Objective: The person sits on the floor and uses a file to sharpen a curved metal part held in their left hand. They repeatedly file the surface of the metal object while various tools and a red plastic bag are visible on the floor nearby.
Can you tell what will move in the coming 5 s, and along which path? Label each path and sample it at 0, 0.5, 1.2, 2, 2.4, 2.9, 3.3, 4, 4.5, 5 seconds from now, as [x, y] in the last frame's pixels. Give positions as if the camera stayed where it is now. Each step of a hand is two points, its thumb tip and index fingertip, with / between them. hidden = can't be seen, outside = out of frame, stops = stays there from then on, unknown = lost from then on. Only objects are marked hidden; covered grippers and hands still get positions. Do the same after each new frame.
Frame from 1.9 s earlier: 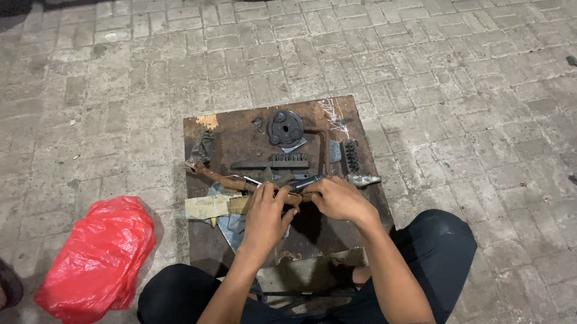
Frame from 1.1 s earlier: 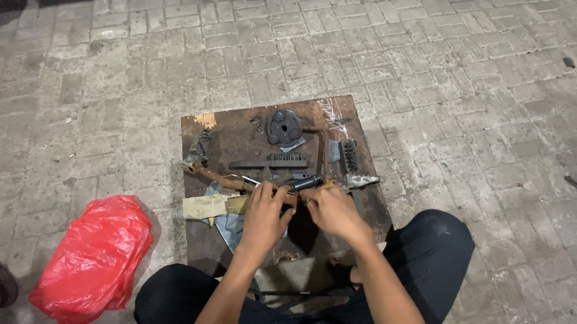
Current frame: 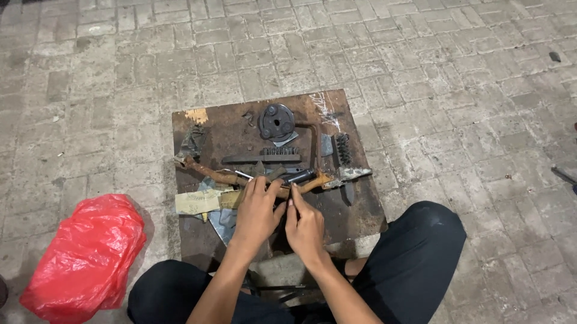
right hand: [293, 204]/[294, 185] [290, 203]/[295, 183] [291, 214]/[293, 187] [295, 206]/[293, 186] [292, 205]/[293, 184] [292, 207]/[294, 186] [291, 213]/[298, 184] [298, 219]/[299, 185] [309, 213]/[299, 189] [301, 197]/[293, 184]

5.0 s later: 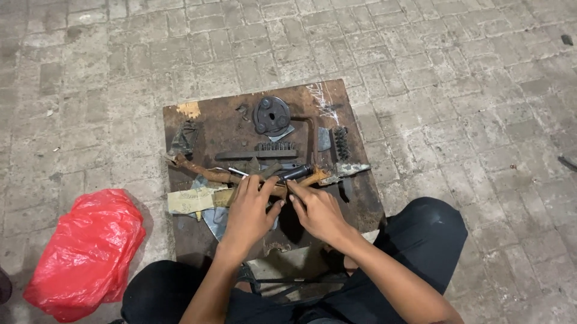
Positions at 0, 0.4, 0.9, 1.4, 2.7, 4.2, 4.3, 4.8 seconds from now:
small metal hand file: [289, 189] [288, 187] [292, 189] [289, 185] [291, 188] [294, 187] [313, 180] [339, 170]
right hand: [296, 197]/[287, 183] [295, 195]/[287, 183] [298, 196]/[291, 186] [296, 190]/[288, 181] [301, 194]/[290, 186] [305, 192]/[291, 188] [315, 184]/[301, 178] [338, 175]/[325, 164]

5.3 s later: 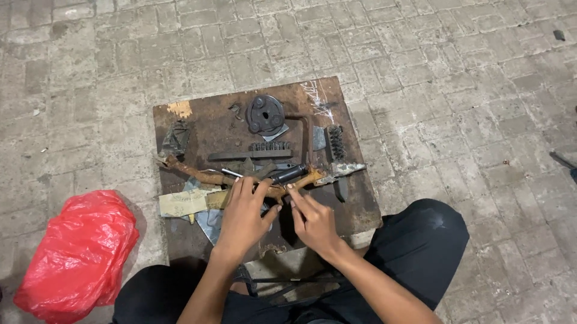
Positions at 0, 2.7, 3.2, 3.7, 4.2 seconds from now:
small metal hand file: [290, 193] [312, 180] [314, 183] [307, 183] [308, 188]
right hand: [295, 204]/[287, 186] [317, 186]/[306, 177] [324, 190]/[314, 175] [321, 195]/[310, 176] [319, 198]/[311, 178]

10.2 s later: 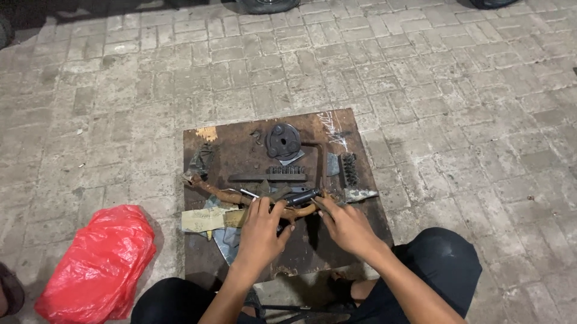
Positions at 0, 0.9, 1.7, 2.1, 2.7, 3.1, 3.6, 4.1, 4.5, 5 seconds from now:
small metal hand file: [319, 206] [323, 205] [331, 201] [328, 201] [324, 205] [320, 205] [317, 206] [322, 201] stops

